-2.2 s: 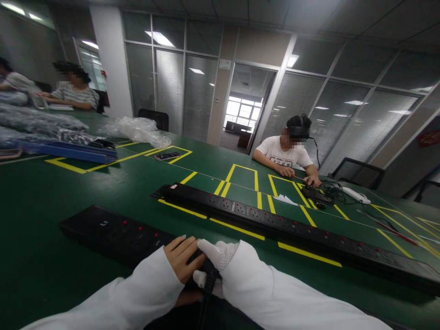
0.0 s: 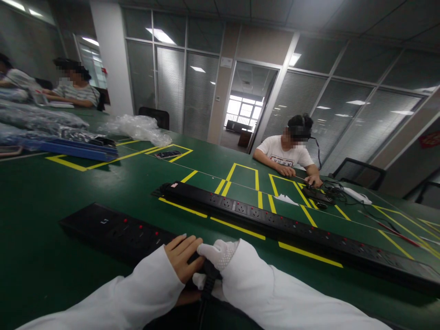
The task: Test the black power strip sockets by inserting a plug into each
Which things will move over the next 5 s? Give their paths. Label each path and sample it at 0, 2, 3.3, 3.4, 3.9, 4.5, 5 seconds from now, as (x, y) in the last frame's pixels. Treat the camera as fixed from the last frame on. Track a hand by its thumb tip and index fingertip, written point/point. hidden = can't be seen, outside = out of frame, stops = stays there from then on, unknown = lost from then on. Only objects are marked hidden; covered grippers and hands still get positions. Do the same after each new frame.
black plug with cord: (210, 271) (210, 272) (209, 271) (209, 271) (211, 268) (214, 269) (256, 252)
left hand: (199, 265)/(206, 255) (199, 282)/(205, 256) (196, 282)/(205, 257) (196, 282)/(205, 257) (200, 283)/(209, 254) (193, 279)/(209, 254) (217, 291)/(222, 248)
right hand: (201, 259)/(203, 249) (201, 273)/(202, 253) (201, 271)/(203, 251) (201, 271)/(203, 251) (199, 276)/(201, 242) (197, 282)/(198, 242) (242, 249)/(248, 249)

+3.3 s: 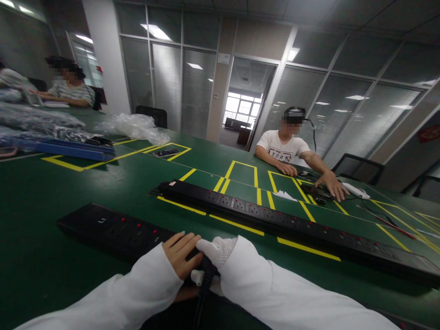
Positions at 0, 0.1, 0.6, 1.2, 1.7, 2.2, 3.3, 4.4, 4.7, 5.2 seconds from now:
black plug with cord: (208, 268) (208, 267) (210, 264) (212, 265) (255, 248) (230, 267) (204, 275) stops
black power strip with red lights and L1 label: (144, 242) (144, 242) (144, 242) (144, 243) (145, 246) (146, 247) (125, 245) stops
left hand: (196, 278)/(205, 254) (196, 278)/(204, 254) (199, 280)/(208, 251) (193, 276)/(208, 250) (216, 287)/(221, 245) (225, 279)/(225, 244) (198, 273)/(210, 242) (198, 289)/(209, 243) (191, 257)/(210, 244) (193, 284)/(209, 247)
right hand: (200, 268)/(202, 248) (200, 267)/(202, 247) (198, 272)/(200, 239) (196, 279)/(197, 239) (240, 245)/(247, 245) (228, 256)/(238, 253) (195, 272)/(207, 248) (199, 283)/(202, 262) stops

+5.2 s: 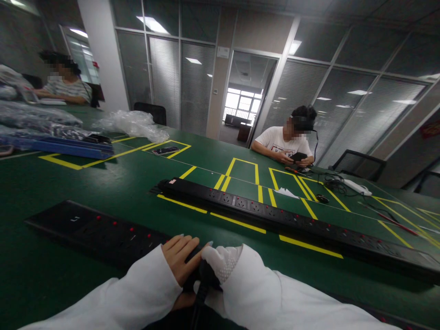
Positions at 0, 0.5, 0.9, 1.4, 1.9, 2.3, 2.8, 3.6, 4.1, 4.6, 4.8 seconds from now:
left hand: (195, 283)/(210, 245) (198, 285)/(210, 246) (201, 288)/(210, 246) (199, 264)/(210, 245) (204, 286)/(211, 245) (202, 270)/(212, 245) (203, 285)/(212, 244) (198, 263)/(212, 244) (189, 254)/(205, 248) (195, 279)/(208, 247) (203, 279)/(206, 250)

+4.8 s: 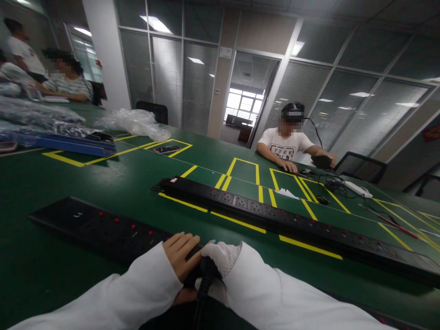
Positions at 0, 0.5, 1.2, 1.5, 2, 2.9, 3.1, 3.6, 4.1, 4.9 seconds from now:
black plug with cord: (208, 269) (208, 270) (209, 270) (208, 270) (207, 269) (210, 266) (209, 270) (243, 246) (238, 257) (227, 282)
left hand: (203, 277)/(205, 248) (192, 257)/(204, 248) (197, 273)/(205, 249) (197, 278)/(204, 249) (191, 272)/(204, 250) (193, 281)/(205, 252) (192, 277)/(203, 252) (194, 282)/(211, 243) (225, 279)/(224, 247) (213, 255)/(225, 246)
right hand: (200, 284)/(203, 255) (201, 282)/(203, 254) (201, 277)/(204, 255) (201, 279)/(202, 256) (199, 280)/(203, 258) (201, 282)/(202, 251) (202, 284)/(201, 248) (232, 250)/(228, 236) unknown

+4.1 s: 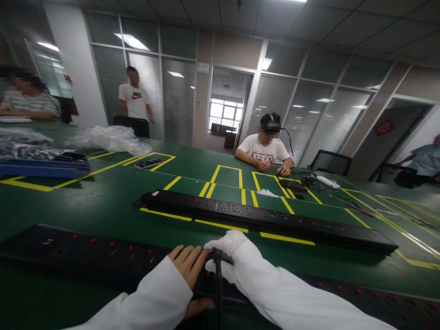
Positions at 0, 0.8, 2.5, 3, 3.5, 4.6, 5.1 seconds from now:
black plug with cord: (219, 256) (208, 279) hidden hidden hidden (194, 266) (195, 266)
black power strip with red lights and L1 label: (106, 264) (108, 261) (93, 257) stops
left hand: (209, 279)/(207, 250) (197, 259)/(209, 249) (182, 256)/(190, 250) (186, 265)/(190, 251) (191, 278)/(192, 249) (191, 278)/(190, 253) (192, 280)/(189, 253)

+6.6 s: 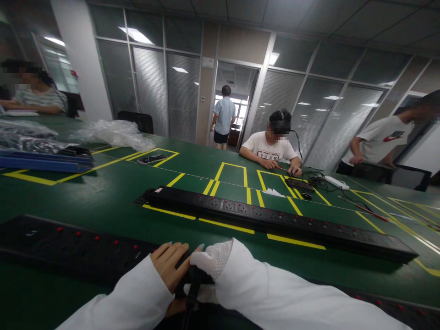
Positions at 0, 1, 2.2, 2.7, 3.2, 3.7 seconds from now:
black plug with cord: (197, 274) (201, 271) (195, 286) (196, 280) (198, 274) (200, 269)
left hand: (188, 270)/(197, 251) (192, 284)/(195, 255) (186, 268)/(198, 250) (192, 277)/(200, 250) (190, 270)/(197, 252) (194, 285)/(195, 254)
right hand: (191, 273)/(193, 262) (193, 282)/(193, 258) (188, 292)/(195, 252) (187, 290)/(195, 254) (190, 287)/(196, 256) (191, 282)/(196, 257)

